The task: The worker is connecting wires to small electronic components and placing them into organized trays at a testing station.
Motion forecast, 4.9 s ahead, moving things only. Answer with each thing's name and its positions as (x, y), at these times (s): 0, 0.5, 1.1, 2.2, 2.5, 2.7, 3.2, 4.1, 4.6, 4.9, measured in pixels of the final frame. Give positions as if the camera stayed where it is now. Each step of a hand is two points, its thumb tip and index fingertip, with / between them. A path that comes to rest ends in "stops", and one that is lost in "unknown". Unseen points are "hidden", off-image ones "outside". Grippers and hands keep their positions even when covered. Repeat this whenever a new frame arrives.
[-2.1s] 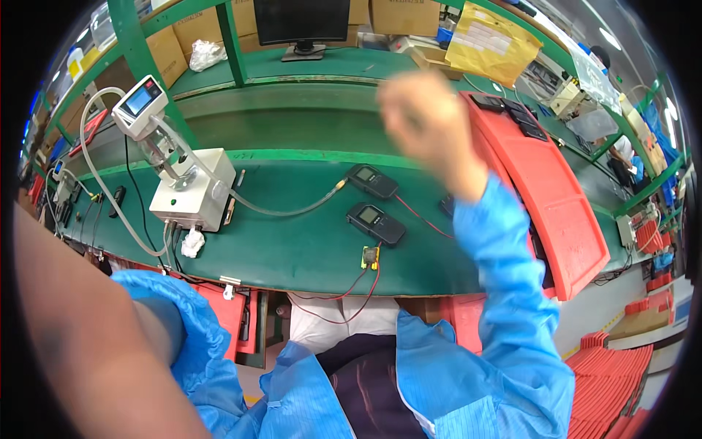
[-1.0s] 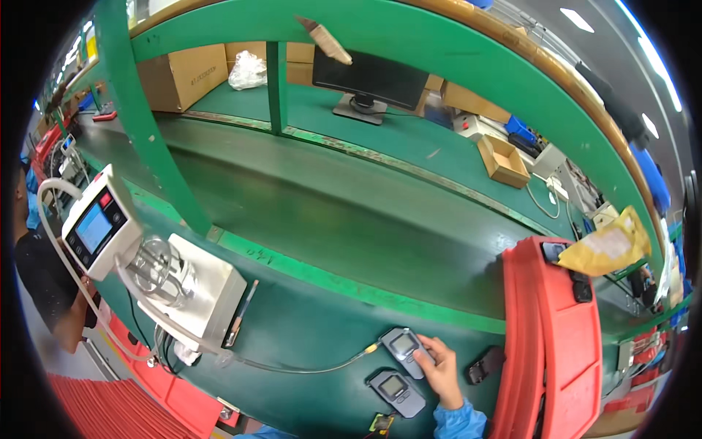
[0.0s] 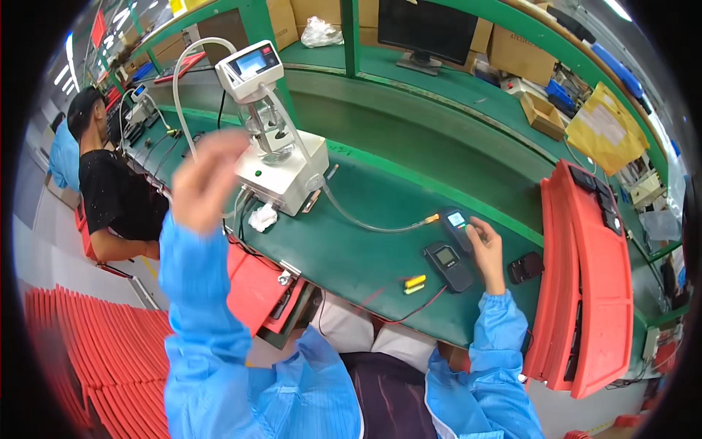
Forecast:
left hand: (233, 178)/(242, 163) (223, 71)/(220, 58) (208, 86)/(212, 70) (299, 317)/(303, 310) (305, 340)/(309, 333) (315, 342)/(322, 338) (310, 353)/(317, 349) (312, 360)/(318, 356) (315, 362)/(320, 356) (330, 348)/(336, 343)
right hand: (469, 230)/(471, 220) (490, 249)/(491, 239) (492, 280)/(495, 269) (494, 297)/(492, 289) (492, 300)/(488, 293) (495, 299)/(492, 291) (493, 306)/(489, 299) (495, 303)/(491, 296) (497, 300)/(492, 294) (506, 296)/(500, 290)

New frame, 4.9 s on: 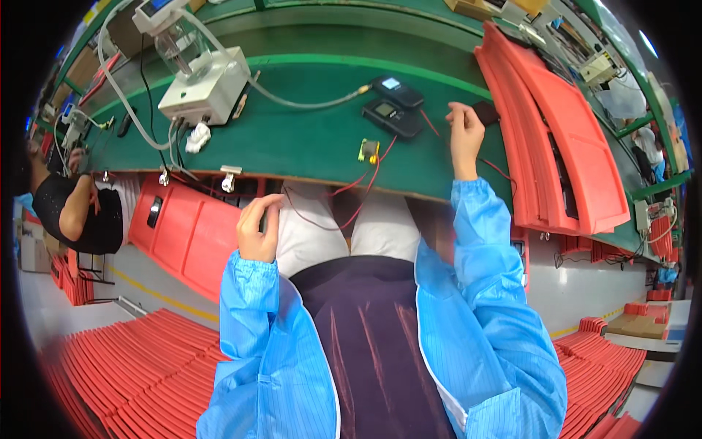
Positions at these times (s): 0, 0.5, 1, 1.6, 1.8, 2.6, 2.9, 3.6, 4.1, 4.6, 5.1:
black handheld breath tester: (484, 113) (484, 113) (484, 113) (484, 113) (484, 113) (484, 113) (484, 113) (480, 104) (303, 159) (307, 189) (358, 249)
yellow dummy battery connector with red wire: (369, 150) (369, 150) (369, 150) (367, 144) (367, 138) (367, 134) (364, 134) (348, 113) (348, 97) (306, 183) (351, 223)
left hand: (273, 204)/(278, 195) (327, 123)/(334, 116) (357, 111)/(353, 92) (376, 119)/(371, 103) (376, 115)/(370, 100) (369, 118)/(365, 102) (362, 124)/(355, 106) (347, 112)/(344, 99) (267, 108)/(303, 96) (290, 124)/(324, 126) (365, 173)/(380, 196)
right hand: (460, 108)/(452, 106) (462, 101)/(457, 102) (427, 93)/(429, 88) (399, 103)/(410, 86) (400, 103)/(410, 87) (394, 102)/(403, 86) (389, 101)/(398, 87) (466, 81)/(478, 66) (341, 111)/(342, 89) (326, 190)/(316, 165) (365, 235)/(352, 207)

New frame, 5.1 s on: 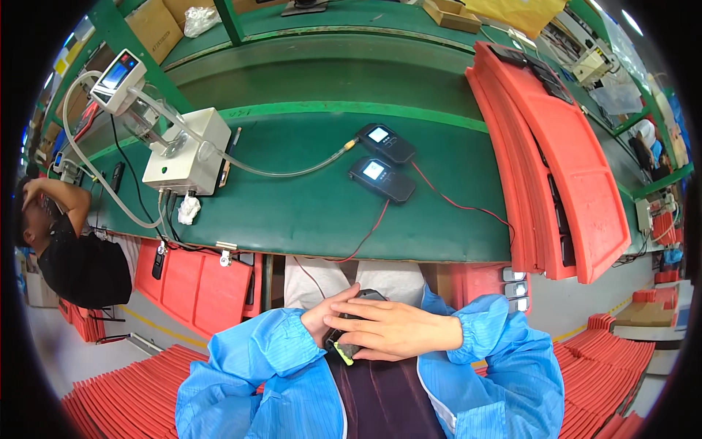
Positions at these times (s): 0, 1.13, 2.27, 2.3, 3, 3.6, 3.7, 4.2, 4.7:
black handheld breath tester: (356, 324) (312, 253) (316, 193) (316, 193) (319, 202) (326, 206) (328, 207) (334, 205) (334, 205)
yellow dummy battery connector with red wire: (343, 351) (319, 262) hidden hidden hidden hidden hidden hidden hidden
left hand: (353, 284)/(371, 295) (302, 239)/(327, 214) (330, 187)/(295, 147) (329, 186)/(295, 147) (326, 202)/(294, 157) (316, 206)/(293, 165) (319, 204)/(298, 165) (318, 193)/(315, 166) (446, 260)/(482, 246)
right hand: (356, 357)/(343, 338) (425, 151)/(423, 140) (403, 125)/(399, 121) (403, 124)/(399, 121) (395, 134)/(391, 131) (394, 139)/(391, 137) (396, 138)/(392, 135) (402, 134)/(398, 131) (467, 121)/(473, 106)

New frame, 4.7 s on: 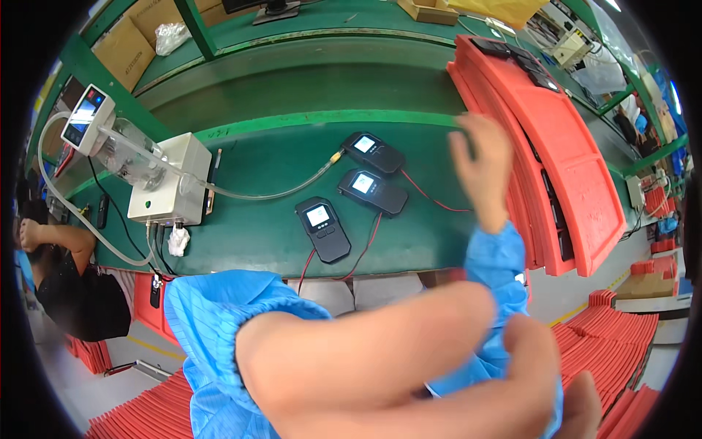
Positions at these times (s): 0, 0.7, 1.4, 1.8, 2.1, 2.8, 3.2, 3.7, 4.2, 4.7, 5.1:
black handheld breath tester: (373, 191) (373, 191) (373, 191) (373, 191) (373, 191) (365, 186) (364, 185) (350, 177) (358, 174) stops
clear hose with yellow nozzle: (267, 196) (225, 186) (228, 185) (228, 184) (226, 187) (223, 191) (223, 197) (223, 196) (215, 196) stops
left hand: (457, 353)/(495, 349) (337, 152)/(333, 144) (341, 149)/(339, 141) (337, 150)/(336, 142) (336, 152)/(333, 144) (328, 144)/(325, 136) (325, 147)/(327, 135) (319, 151)/(325, 139) (315, 162)/(321, 147) (316, 172)/(324, 159) (318, 167)/(322, 156)
right hand: (461, 136)/(466, 119) (521, 141)/(537, 122) (553, 165)/(553, 143) (532, 159)/(541, 132) (400, 154)/(399, 114) (355, 178)/(345, 140) (360, 189)/(339, 147) (340, 186)/(328, 140) (343, 181)/(340, 132) (346, 173)/(345, 124) (338, 172)/(332, 126)

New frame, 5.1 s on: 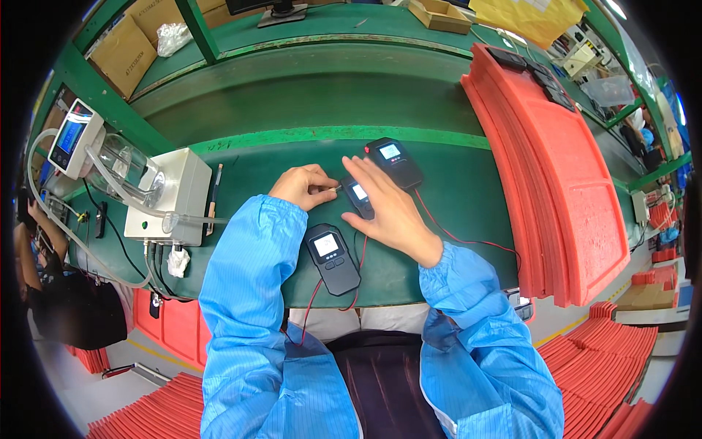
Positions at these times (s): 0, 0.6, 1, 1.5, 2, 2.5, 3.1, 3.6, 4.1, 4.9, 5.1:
black handheld breath tester: (395, 162) (393, 161) (405, 148) (429, 142) (532, 76) (526, 75) (519, 72) stops
clear hose with yellow nozzle: (219, 221) (225, 221) (227, 220) (230, 215) (214, 217) (209, 222) (205, 237) (215, 221) (209, 227) (211, 220) (214, 220)
left hand: (334, 197)/(337, 184) (337, 195)/(345, 176) (338, 194)/(345, 175) (344, 189)/(352, 171) (339, 190)/(347, 171) (332, 195)/(338, 176) (331, 202)/(336, 182) (336, 192)/(340, 174) stops
right hand: (357, 209)/(352, 158) (391, 185)/(412, 151) (396, 172)/(415, 144) (449, 136)/(444, 137) (540, 67)/(554, 71) (509, 69)/(517, 67) (426, 161)/(432, 149) (426, 166)/(430, 155) (428, 165)/(432, 148) (343, 304)/(324, 267) (342, 300)/(324, 263)

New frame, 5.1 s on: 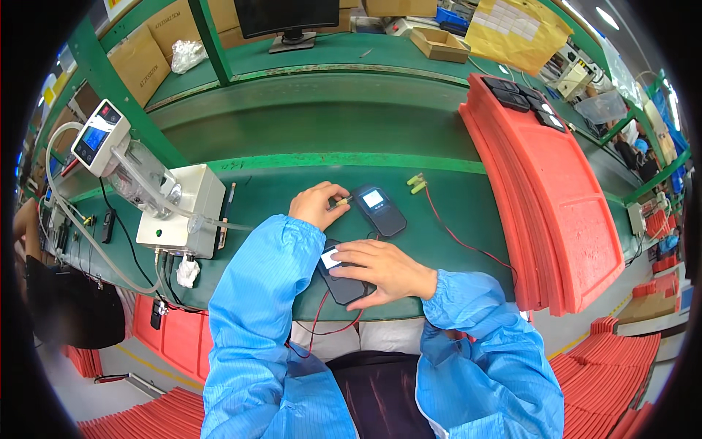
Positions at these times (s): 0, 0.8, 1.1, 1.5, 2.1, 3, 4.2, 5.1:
black handheld breath tester: (380, 211) (380, 211) (380, 211) (380, 211) (387, 208) (406, 212) (477, 138) (523, 111)
black handheld breath tester: (341, 272) (347, 249) (348, 249) (345, 243) stops
clear hose with yellow nozzle: (241, 226) (217, 244) (216, 239) (217, 245) (243, 251) stops
left hand: (346, 208)/(345, 196) (314, 220)/(318, 207) (307, 241)/(311, 230) (311, 235)/(316, 219) (344, 194)/(342, 183) (385, 184)/(384, 175) (305, 161)/(313, 161) (324, 198)/(326, 190)
right hand: (352, 305)/(337, 271) (354, 281)/(346, 253) (353, 279)/(344, 252) (354, 277)/(340, 254) (394, 221)/(399, 181) (421, 201)/(407, 196) (507, 135)/(503, 135) (510, 106)/(524, 95)

